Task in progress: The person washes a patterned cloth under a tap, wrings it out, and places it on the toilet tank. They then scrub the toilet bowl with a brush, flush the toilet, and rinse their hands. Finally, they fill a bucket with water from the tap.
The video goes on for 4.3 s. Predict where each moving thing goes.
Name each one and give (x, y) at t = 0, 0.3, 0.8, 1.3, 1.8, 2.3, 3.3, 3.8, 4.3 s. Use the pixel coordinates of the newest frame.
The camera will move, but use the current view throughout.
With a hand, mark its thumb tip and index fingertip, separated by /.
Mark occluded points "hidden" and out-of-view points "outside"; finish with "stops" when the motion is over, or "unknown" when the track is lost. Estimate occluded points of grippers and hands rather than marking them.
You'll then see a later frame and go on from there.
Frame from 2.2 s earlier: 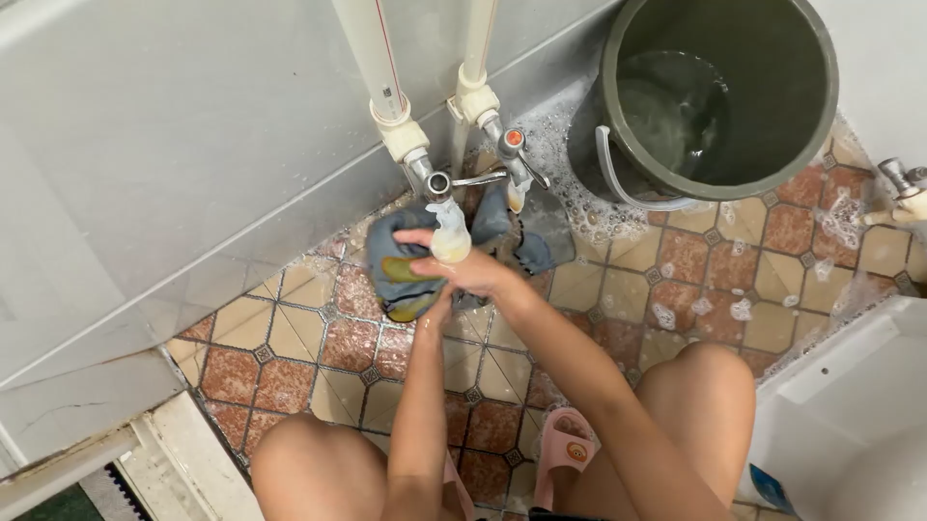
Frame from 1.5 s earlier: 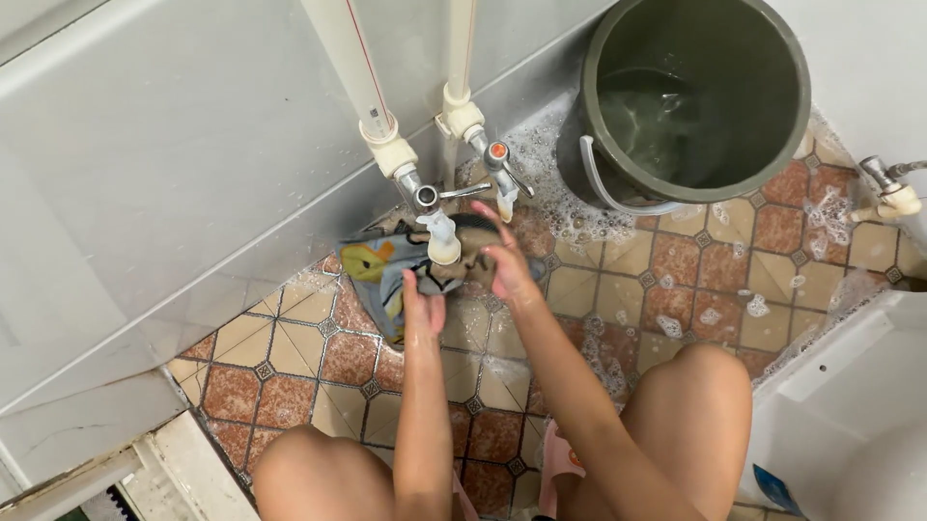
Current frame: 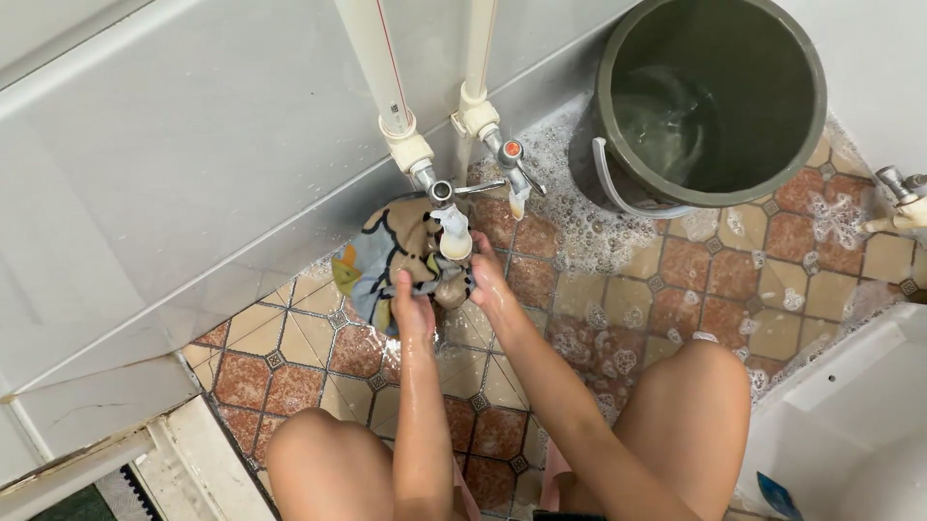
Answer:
cartoon-patterned cloth: (406, 263) (400, 261) (394, 260) (396, 261) (402, 268) (395, 270) (490, 297) (428, 281) (443, 290)
left hand: (407, 271)/(412, 260) (425, 248)/(449, 239) (416, 245)/(434, 226) (390, 253)/(411, 239) (405, 267)/(440, 250) (427, 245)/(443, 235) (416, 262)/(442, 240) (435, 254)/(450, 245) (390, 249)/(407, 218)
right hand: (464, 250)/(464, 233) (474, 235)/(468, 224) (409, 270)/(431, 266) (436, 249)/(449, 224) (437, 274)/(448, 248) (436, 247)/(451, 231) (584, 282)/(563, 284) (456, 310)/(449, 238) (465, 276)/(450, 246)

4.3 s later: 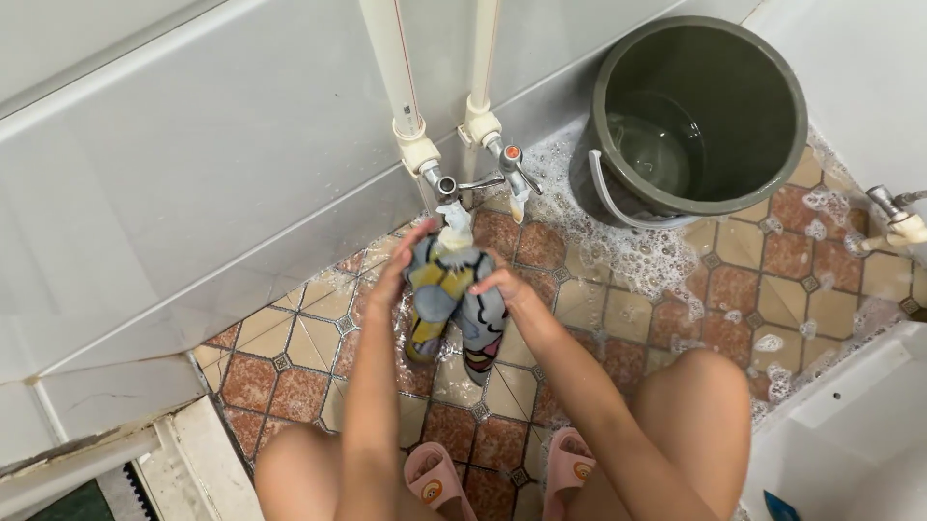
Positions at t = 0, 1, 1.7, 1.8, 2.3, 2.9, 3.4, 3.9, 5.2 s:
cartoon-patterned cloth: (452, 294) (440, 290) (399, 279) (390, 274) (368, 261) (359, 269) (345, 273) (324, 277) (328, 281)
left hand: (402, 251)/(418, 226) (417, 275)/(432, 273) (379, 281)/(383, 267) (370, 277)/(372, 260) (349, 272)/(343, 248) (336, 278)/(333, 259) (321, 280)/(324, 263) (301, 285)/(310, 274) (307, 292)/(306, 274)
right hand: (472, 281)/(459, 254) (470, 254)/(472, 229) (472, 275)/(478, 271) (478, 274)/(483, 271) (435, 281)/(451, 273) (430, 278)/(446, 280) (450, 277)/(457, 286) (482, 280)/(487, 279) (515, 254)/(521, 254)

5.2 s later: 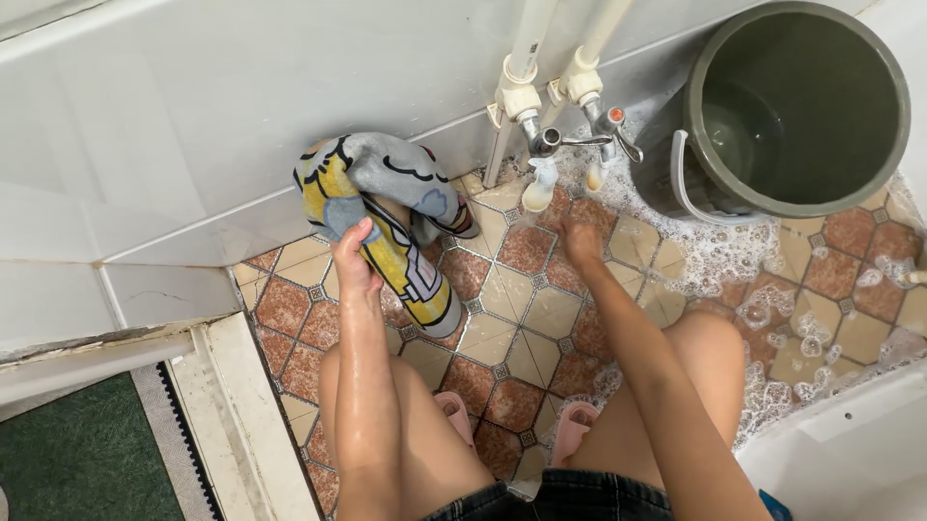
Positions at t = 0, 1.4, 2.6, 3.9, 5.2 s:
cartoon-patterned cloth: (384, 217) (528, 244) (452, 207) (399, 242) (455, 203)
left hand: (364, 223)/(363, 206) (504, 205)/(512, 201) (452, 233)/(456, 215) (389, 274)/(388, 239) (482, 243)/(505, 222)
right hand: (557, 226)/(563, 227) (525, 253)/(554, 188) (532, 199)/(527, 168) (512, 211)/(507, 206) (496, 219)/(508, 183)

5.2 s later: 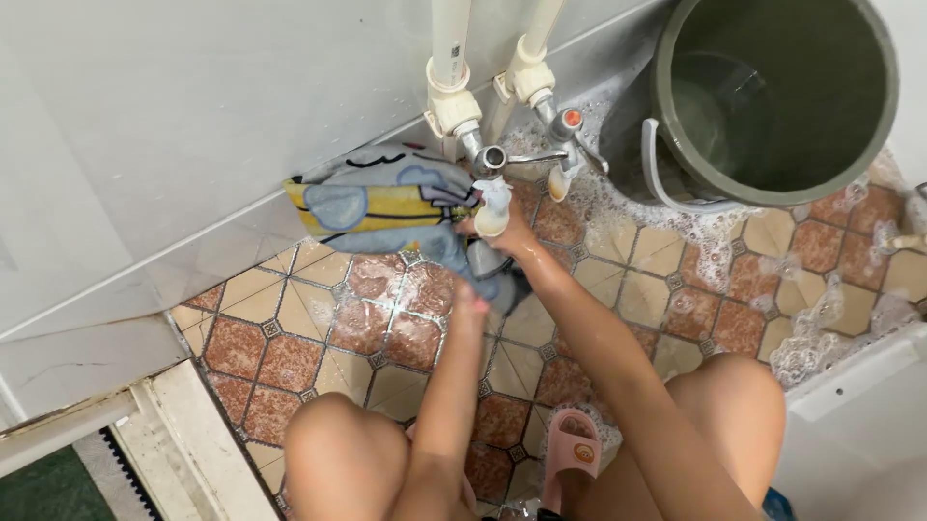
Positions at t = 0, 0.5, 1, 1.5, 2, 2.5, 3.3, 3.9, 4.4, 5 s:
cartoon-patterned cloth: (413, 217) (442, 232) (503, 299) (485, 285) (494, 281) (456, 257) (442, 235) (449, 232) (446, 247) outside
chrome tap lever: (523, 158) (523, 158) (523, 158) (523, 158) (523, 158) (523, 158) (523, 158) (523, 158) (509, 174) (507, 176)
left hand: (448, 258)/(473, 230) (410, 263)/(439, 238) (467, 232)/(470, 226) (444, 210)/(453, 201) (479, 207)/(455, 176) (456, 247)/(449, 199) (439, 235)/(428, 204) (446, 225)/(452, 219) (461, 256)/(468, 249) outside/(408, 503)
right hand: (459, 233)/(469, 192) (487, 252)/(490, 219) (532, 314)/(524, 303) (508, 238)/(504, 178) (483, 235)/(506, 182) (476, 180)/(482, 156) (483, 273)/(491, 214) (496, 245)/(515, 207) (535, 241)/(539, 196) outside/(369, 395)

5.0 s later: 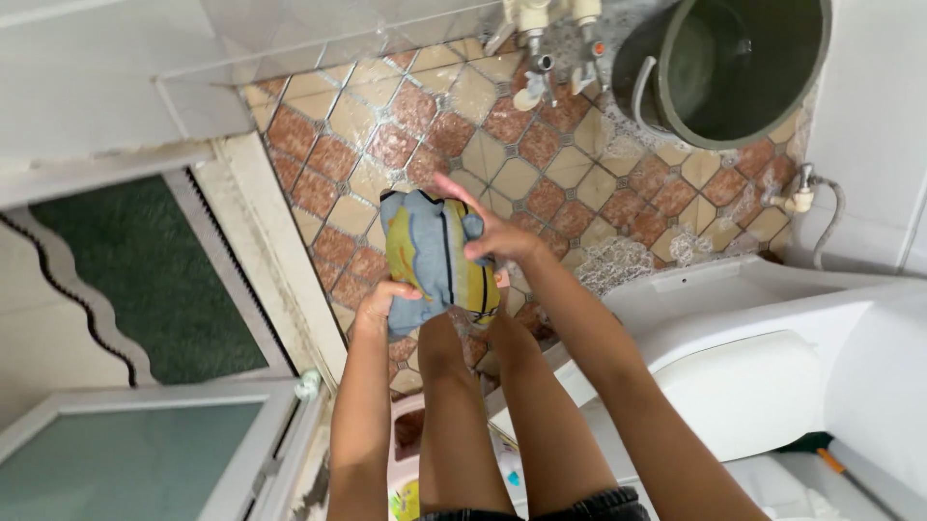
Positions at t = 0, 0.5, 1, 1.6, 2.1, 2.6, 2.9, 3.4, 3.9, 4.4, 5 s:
cartoon-patterned cloth: (435, 258) (421, 318) (390, 381) (400, 352) (416, 382) (424, 357) (420, 375) (413, 406) (414, 353) (388, 309) (455, 291)
left hand: (414, 292)/(424, 256) (445, 333)/(430, 295) (359, 383)/(401, 317) (382, 345)/(423, 293) (396, 390)/(438, 326) (453, 348)/(449, 311) (425, 374)/(417, 293) (453, 402)/(450, 345) (433, 294)/(390, 261) (409, 298)/(390, 278) (431, 368)/(406, 275)
right hand: (461, 259)/(442, 182) (400, 284)/(423, 249) (426, 327)/(334, 267) (400, 277)/(387, 269) (433, 327)/(398, 283) (394, 326)/(404, 288) (378, 309)/(397, 278) (397, 423)/(371, 363) (349, 274)/(357, 259) (377, 369)/(388, 253) (465, 331)/(454, 283)

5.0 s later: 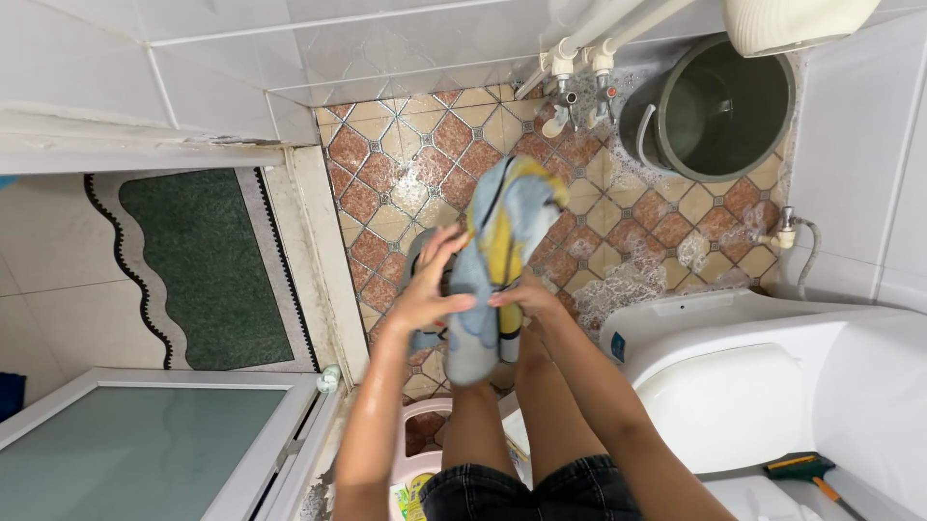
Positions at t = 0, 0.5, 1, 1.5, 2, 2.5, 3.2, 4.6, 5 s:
cartoon-patterned cloth: (492, 260) (476, 263) (484, 277) (503, 304) (511, 292) (501, 291) (475, 283) (433, 226) (447, 278)
left hand: (479, 302)/(461, 237) (486, 317)/(476, 283) (485, 317)/(493, 289) (495, 283)/(519, 277) (458, 311)/(491, 314) (481, 359)/(509, 327) (513, 333)/(500, 293) (452, 302)/(474, 272) (441, 279)/(481, 263)
right hand: (495, 302)/(486, 266) (466, 278)/(475, 249) (545, 252)/(486, 257) (532, 321)/(516, 339) (521, 255)/(500, 256) (520, 273)/(502, 254) (479, 253)/(482, 231) (483, 342)/(470, 302) (474, 349)/(455, 316)

